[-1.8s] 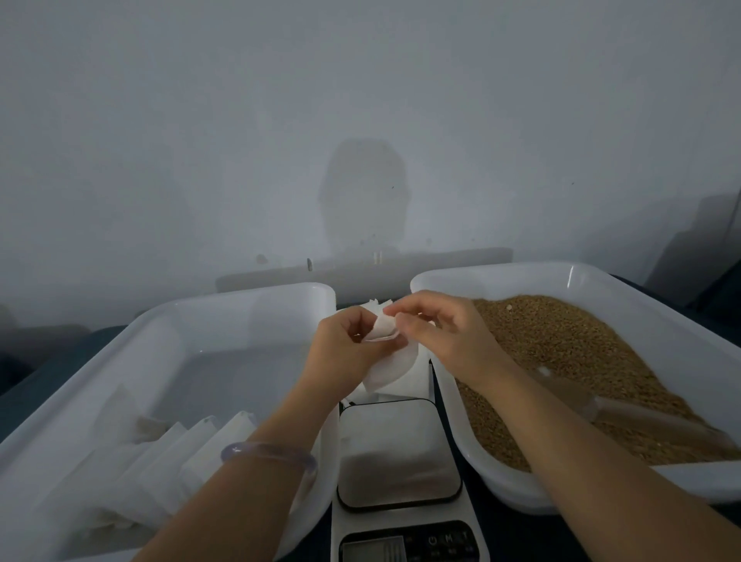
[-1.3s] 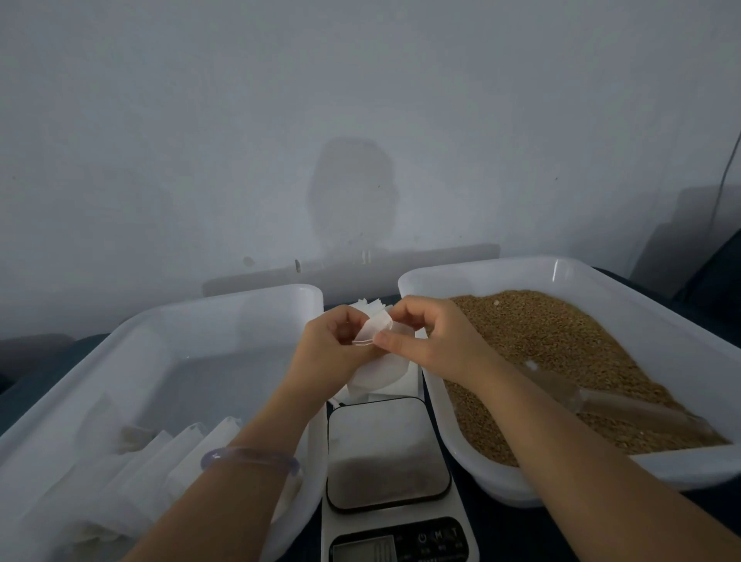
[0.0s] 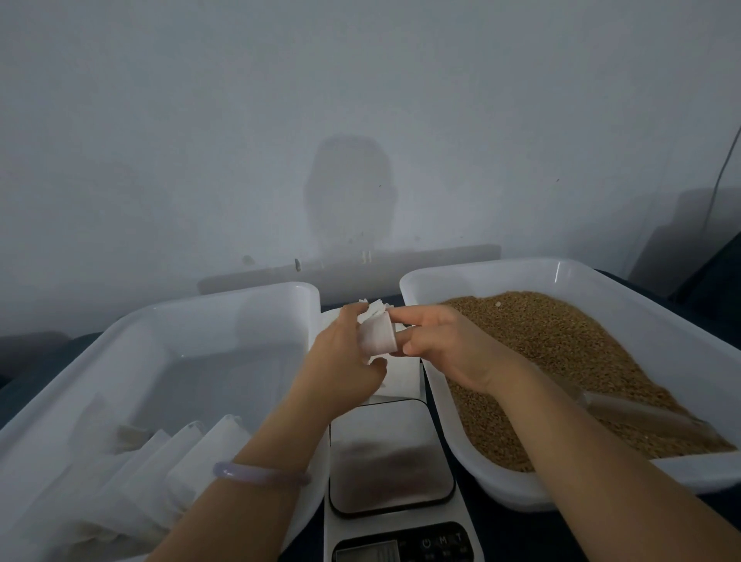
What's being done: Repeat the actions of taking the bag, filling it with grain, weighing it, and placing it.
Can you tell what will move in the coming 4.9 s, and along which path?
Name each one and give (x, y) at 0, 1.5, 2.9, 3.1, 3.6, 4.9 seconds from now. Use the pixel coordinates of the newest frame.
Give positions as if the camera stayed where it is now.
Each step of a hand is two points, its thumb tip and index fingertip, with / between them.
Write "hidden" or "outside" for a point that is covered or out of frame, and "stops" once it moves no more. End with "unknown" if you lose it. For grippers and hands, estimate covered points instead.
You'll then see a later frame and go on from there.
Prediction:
white drawstring filter bag: (376, 336) (376, 341) (382, 348) (387, 345) (497, 341) (493, 364)
clear plastic scoop: (588, 401) (577, 321) (541, 359) (537, 364) (558, 327) (587, 320)
left hand: (381, 355)/(372, 306) (398, 338)/(379, 336) (408, 356)/(384, 338) (414, 355)/(394, 328) (516, 349)/(483, 324) (528, 358)/(489, 332)
right hand: (403, 349)/(362, 333) (606, 347)/(588, 332) (581, 354)/(570, 344) (575, 360)/(566, 345) (588, 330)/(578, 320) (609, 291)/(584, 272)

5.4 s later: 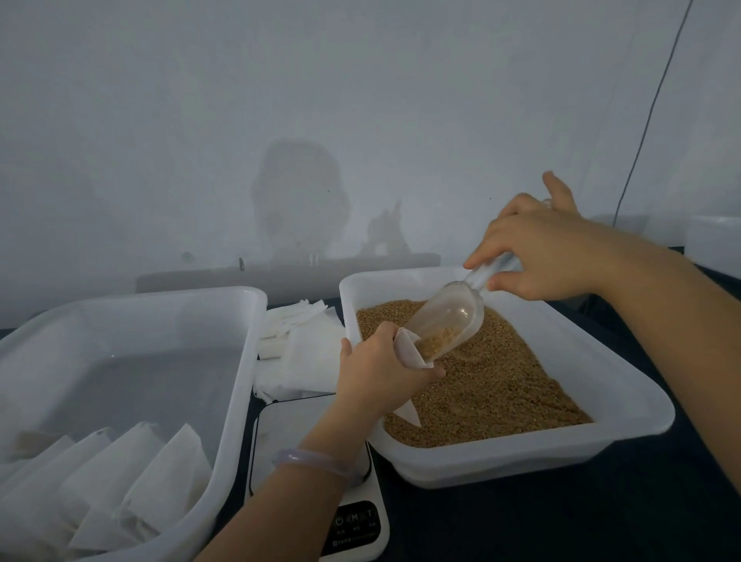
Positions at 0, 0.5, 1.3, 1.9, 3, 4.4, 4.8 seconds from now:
white drawstring filter bag: (409, 365) (411, 364) (398, 355) (393, 350) (408, 362) (299, 373) (306, 392)
clear plastic scoop: (456, 311) (442, 300) (450, 406) (497, 348) (445, 295) (424, 395) (424, 395)
left hand: (442, 361)/(407, 342) (440, 344)/(395, 339) (424, 338)/(389, 340) (412, 331)/(383, 334) (436, 350)/(397, 345) (327, 332)/(290, 340) (308, 407)/(303, 375)
right hand: (477, 273)/(455, 257) (463, 253)/(435, 242) (470, 389)/(461, 378) (535, 337)/(518, 321) (478, 260)/(455, 247) (296, 401)/(312, 384) (299, 421)/(313, 405)

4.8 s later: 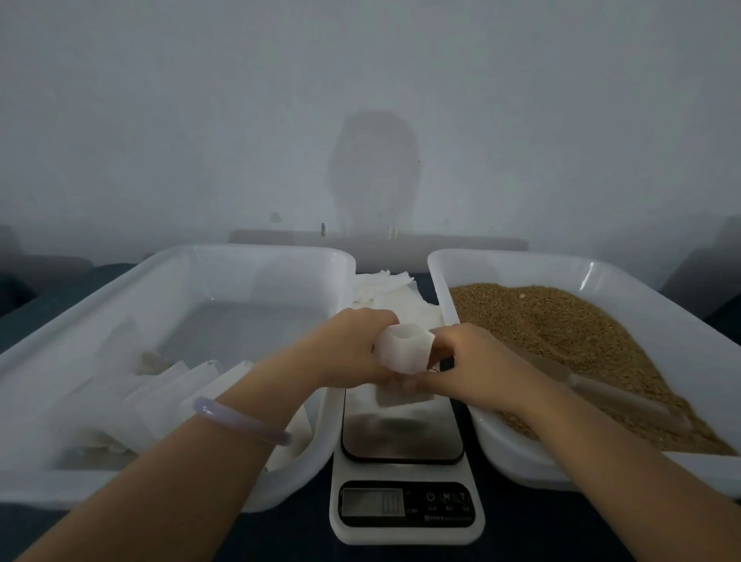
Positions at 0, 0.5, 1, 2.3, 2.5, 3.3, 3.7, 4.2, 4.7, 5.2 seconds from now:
white drawstring filter bag: (404, 359) (403, 372) (402, 373) (399, 375) (410, 351) (380, 302) (383, 303) (390, 305) (403, 304) (480, 316)
clear plastic scoop: (570, 380) (570, 380) (570, 380) (570, 380) (570, 380) (534, 375) (526, 320) (520, 349) (569, 331) (603, 297)
left hand: (403, 375)/(399, 342) (398, 383)/(398, 361) (400, 380)/(403, 350) (396, 361)/(386, 361) (429, 373)/(416, 320) (414, 352)/(415, 307) (411, 351)/(412, 317) (423, 350)/(412, 318) (440, 353)/(426, 315) (495, 356)/(479, 320)
right hand: (398, 387)/(411, 374) (399, 386)/(409, 367) (392, 391)/(398, 337) (390, 371)/(401, 360) (424, 306)/(406, 332) (602, 407)/(598, 393) (559, 353)/(574, 340) (574, 358)/(575, 354) (650, 338)/(630, 324) (713, 285)/(691, 263)

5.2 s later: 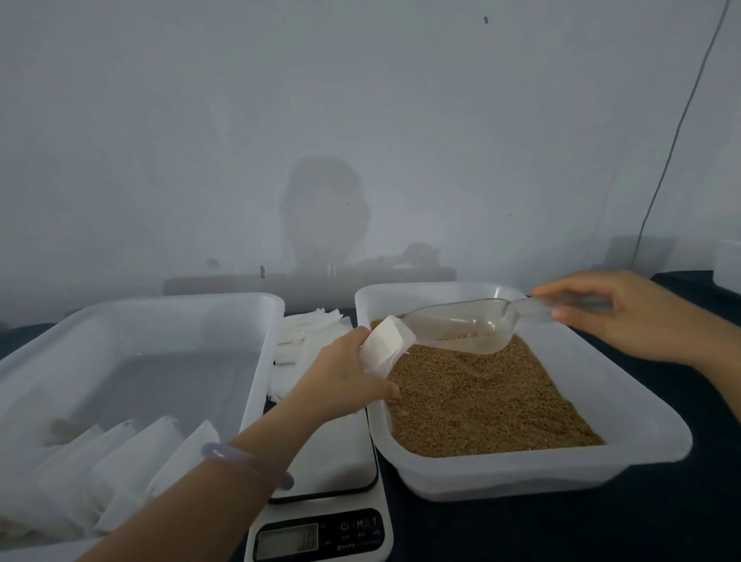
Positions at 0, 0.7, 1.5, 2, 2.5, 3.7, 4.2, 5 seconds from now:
white drawstring filter bag: (384, 350) (425, 347) (405, 344) (410, 347) (419, 353) (395, 344) (325, 355) (318, 408)
clear plastic scoop: (477, 324) (489, 289) (465, 398) (486, 376) (497, 296) (460, 402) (424, 435) (424, 435)
left hand: (398, 384)/(384, 353) (447, 372)/(421, 334) (430, 350)/(408, 332) (436, 359)/(414, 344) (444, 363)/(418, 352) (408, 326)/(425, 344) (330, 309)/(368, 304) (314, 413)/(299, 412)
right hand: (545, 310)/(526, 294) (549, 247)/(522, 232) (513, 381)/(505, 379) (544, 360)/(525, 347) (568, 276)/(549, 260) (511, 398)/(501, 387) (325, 366)/(318, 348) (324, 423)/(348, 417)

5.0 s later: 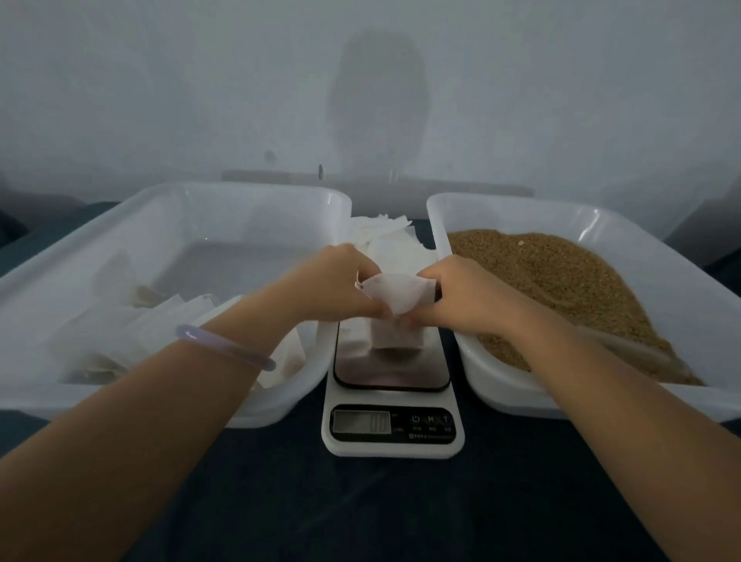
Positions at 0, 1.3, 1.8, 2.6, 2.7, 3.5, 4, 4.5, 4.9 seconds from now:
white drawstring filter bag: (397, 307) (390, 312) (392, 310) (332, 218) (302, 231) (271, 321) (271, 329) (260, 293) (260, 293)
left hand: (390, 312)/(377, 308) (389, 318)/(394, 280) (389, 315)/(392, 280) (336, 222)/(330, 218) (306, 231)/(305, 220) (273, 300)/(285, 302) (280, 306)/(275, 289) (342, 256)/(353, 219) (368, 295)/(385, 284)
right hand: (400, 323)/(430, 319) (394, 311)/(397, 284) (397, 306)/(401, 286) (404, 272)/(409, 274) (405, 274)/(409, 278) (410, 273)/(416, 284) (410, 273)/(413, 284) (399, 285)/(398, 291) (383, 287)/(384, 277)

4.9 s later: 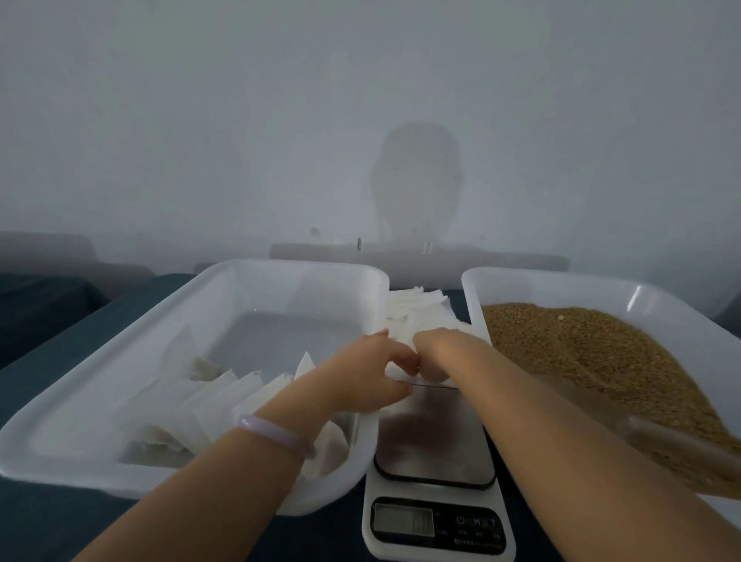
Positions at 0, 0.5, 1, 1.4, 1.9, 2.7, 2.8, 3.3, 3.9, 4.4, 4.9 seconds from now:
white drawstring filter bag: (431, 322) (435, 327) (445, 334) (458, 305) (454, 311) (440, 356) (441, 357) (449, 329) (442, 346) (450, 347) (464, 363)
left hand: (409, 377)/(425, 365) (403, 368)/(410, 347) (419, 362)/(408, 357) (445, 318)/(431, 331) (445, 316)/(440, 297) (471, 350)/(440, 306) (472, 348)/(444, 306) (449, 330)/(451, 333) (464, 367)/(443, 342) (470, 383)/(452, 338) (481, 399)/(469, 335)
right hand: (422, 364)/(422, 353) (424, 364)/(428, 352) (436, 318)/(445, 308) (470, 298)/(451, 293) (470, 304)/(469, 286) (451, 314)/(439, 336) (443, 321)/(444, 343) (462, 304)/(460, 322) (452, 345)/(444, 354) (466, 351)/(474, 334) (478, 369)/(467, 375)

